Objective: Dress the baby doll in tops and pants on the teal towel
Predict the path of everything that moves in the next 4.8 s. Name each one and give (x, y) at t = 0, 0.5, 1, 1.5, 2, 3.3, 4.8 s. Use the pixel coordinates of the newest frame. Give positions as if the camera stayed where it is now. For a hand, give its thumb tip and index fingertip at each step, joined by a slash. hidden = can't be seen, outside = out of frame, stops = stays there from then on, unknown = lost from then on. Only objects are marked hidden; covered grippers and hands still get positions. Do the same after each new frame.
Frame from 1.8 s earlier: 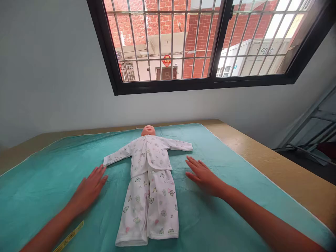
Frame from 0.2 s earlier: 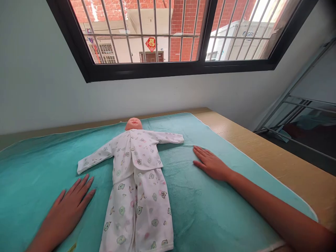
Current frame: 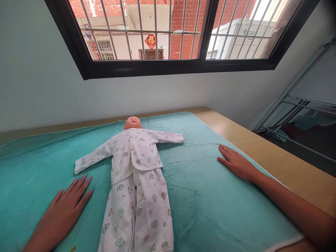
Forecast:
white baby pants with small prints: (136, 211) (136, 211) (136, 211) (136, 211) (136, 211) (142, 216) (137, 226)
left hand: (87, 196)/(90, 181) (90, 193)/(90, 179) (89, 193)/(90, 179) (87, 194)/(89, 182) (78, 192)/(84, 183) (127, 171)/(131, 174) (118, 171)/(118, 160)
right hand: (215, 159)/(213, 147) (224, 152)/(227, 142) (202, 146)/(202, 139) (227, 151)/(224, 146) (228, 151)/(225, 146) (140, 169)/(141, 173) (142, 175)/(137, 169)

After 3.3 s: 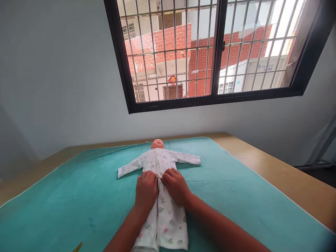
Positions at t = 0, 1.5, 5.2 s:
left hand: (155, 177)/(157, 180) (149, 176)/(148, 169) unknown
right hand: (164, 178)/(164, 181) (166, 181)/(162, 176) (215, 219)/(214, 227)

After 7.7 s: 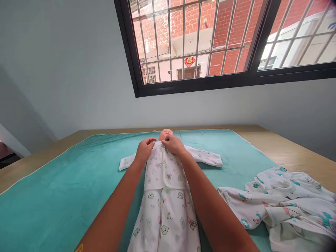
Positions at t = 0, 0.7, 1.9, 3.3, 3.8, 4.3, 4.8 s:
white baby top with small prints: (165, 167) (170, 167) (167, 166) (167, 167) (167, 171) (168, 159) (169, 154)
left hand: (154, 143)/(157, 141) (167, 142)/(168, 142) (167, 148)/(166, 149) (164, 150)/(165, 151) (165, 153)/(167, 155) (163, 157)/(165, 160) (162, 161)/(165, 162)
right hand: (165, 141)/(167, 143) (169, 141)/(171, 143) (168, 151)/(170, 154) (174, 152)/(176, 153) (163, 165)/(166, 162) (166, 161)/(168, 164) (168, 167)/(165, 168)

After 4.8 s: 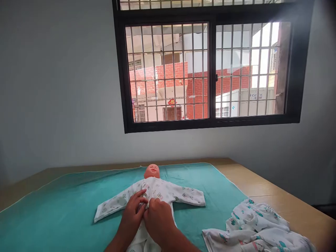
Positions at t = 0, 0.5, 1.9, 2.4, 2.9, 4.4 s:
white baby top with small prints: (152, 194) (151, 196) (150, 196) (150, 196) (150, 197) (126, 209)
left hand: (144, 203)/(148, 204) (147, 207)/(149, 202) (146, 202)/(147, 206) (148, 203)/(150, 205) (145, 203)/(146, 207) (123, 202)/(123, 191)
right hand: (151, 210)/(148, 211) (152, 209)/(152, 213) (151, 207)/(152, 211) (154, 203)/(152, 209) (154, 203)/(154, 204) unknown

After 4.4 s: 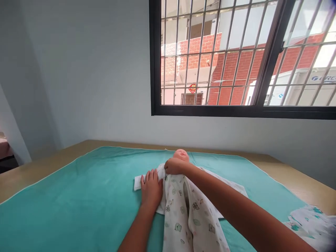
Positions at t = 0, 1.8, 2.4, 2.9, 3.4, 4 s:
baby doll: hidden hidden (199, 160) (197, 160) (181, 156) (198, 165)
white baby top with small prints: (162, 188) (161, 194) (210, 193) (211, 192) (197, 189) (210, 198)
left hand: (159, 180)/(157, 171) (139, 174)/(142, 173) (206, 180)/(204, 177) (206, 179)/(207, 174) (187, 163)/(188, 164) (195, 174)/(193, 171)

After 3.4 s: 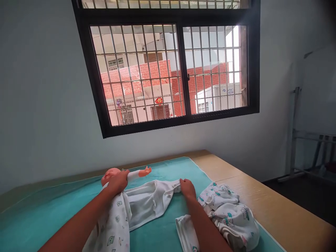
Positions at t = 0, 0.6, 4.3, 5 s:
baby doll: (111, 176) (127, 179) (126, 189) (126, 189)
white baby pants with small prints: (113, 228) (113, 228) outside outside
left hand: (124, 179)/(127, 180) (127, 188)/(128, 185) unknown
right hand: (183, 179)/(181, 186) (163, 180)/(163, 179) outside outside

